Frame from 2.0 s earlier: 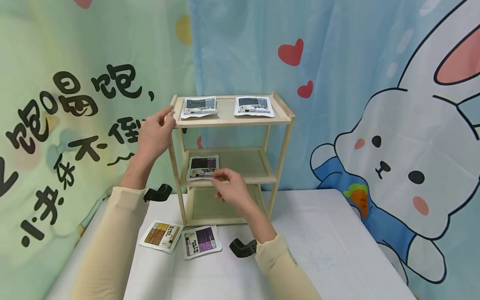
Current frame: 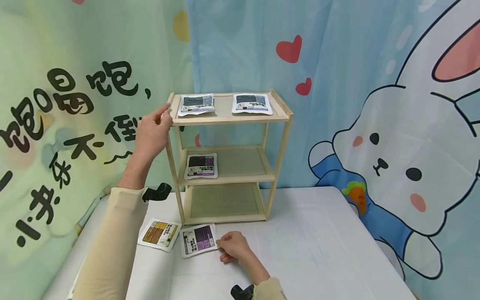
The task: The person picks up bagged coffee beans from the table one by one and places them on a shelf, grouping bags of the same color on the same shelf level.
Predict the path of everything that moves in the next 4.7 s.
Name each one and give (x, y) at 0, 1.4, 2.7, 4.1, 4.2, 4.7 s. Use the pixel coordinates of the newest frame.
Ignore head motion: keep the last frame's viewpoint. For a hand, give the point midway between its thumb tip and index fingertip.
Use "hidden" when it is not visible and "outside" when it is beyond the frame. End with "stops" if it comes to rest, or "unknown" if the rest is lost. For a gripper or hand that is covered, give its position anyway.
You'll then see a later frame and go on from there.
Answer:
purple and white coffee bag: (199, 239) (199, 245) (198, 244) (242, 192) (244, 187) (246, 167)
right hand: (236, 236) (228, 227) (215, 238) (257, 187) (258, 183) (261, 163)

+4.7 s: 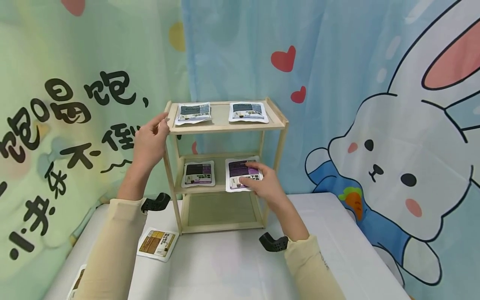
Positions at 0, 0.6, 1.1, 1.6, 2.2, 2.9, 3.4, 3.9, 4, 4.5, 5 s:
purple and white coffee bag: (243, 173) (244, 164) (243, 163) (243, 167) stops
right hand: (258, 170) (258, 159) (257, 159) (261, 162) (267, 164) (266, 170) (266, 177) (269, 164) (271, 159) (288, 126) (298, 109)

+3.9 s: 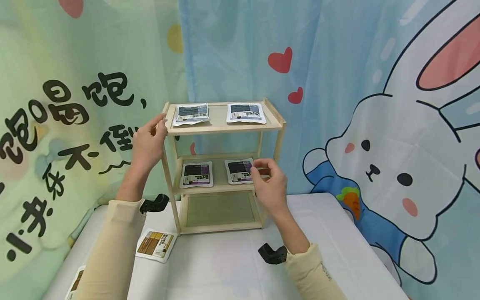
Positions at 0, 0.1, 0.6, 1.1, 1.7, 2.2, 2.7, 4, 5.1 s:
yellow and white coffee bag: (156, 245) (156, 245) (156, 245) (156, 245) (156, 245) (156, 245) (156, 245) (154, 243) (171, 253)
left hand: (185, 119) (186, 119) (186, 119) (185, 119) (186, 119) (171, 152) (165, 204) (170, 229) (195, 238)
right hand: (267, 164) (269, 159) (285, 127) (295, 110) (291, 117) stops

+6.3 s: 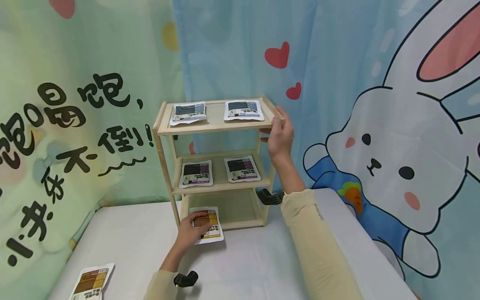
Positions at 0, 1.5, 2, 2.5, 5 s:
yellow and white coffee bag: (206, 225) (205, 210) stops
left hand: (227, 213) (226, 203) stops

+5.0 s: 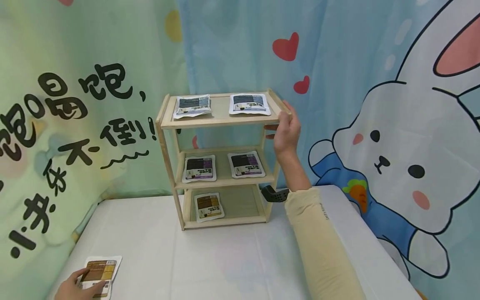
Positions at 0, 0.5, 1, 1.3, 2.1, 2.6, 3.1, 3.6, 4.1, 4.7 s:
yellow and white coffee bag: hidden (127, 261) (150, 273) (160, 269) (194, 256) (209, 251) (223, 238) (230, 220) (237, 208) (243, 201)

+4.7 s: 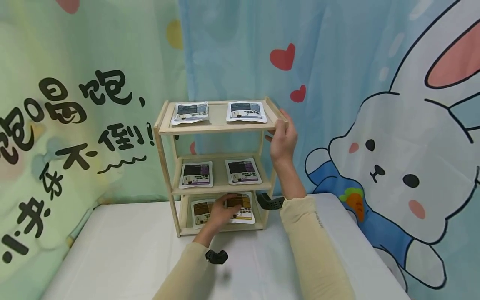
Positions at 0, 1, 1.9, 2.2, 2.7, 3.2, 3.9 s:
left hand: (255, 196) (260, 203) (254, 203) (250, 204) (246, 209) (234, 226) (206, 236)

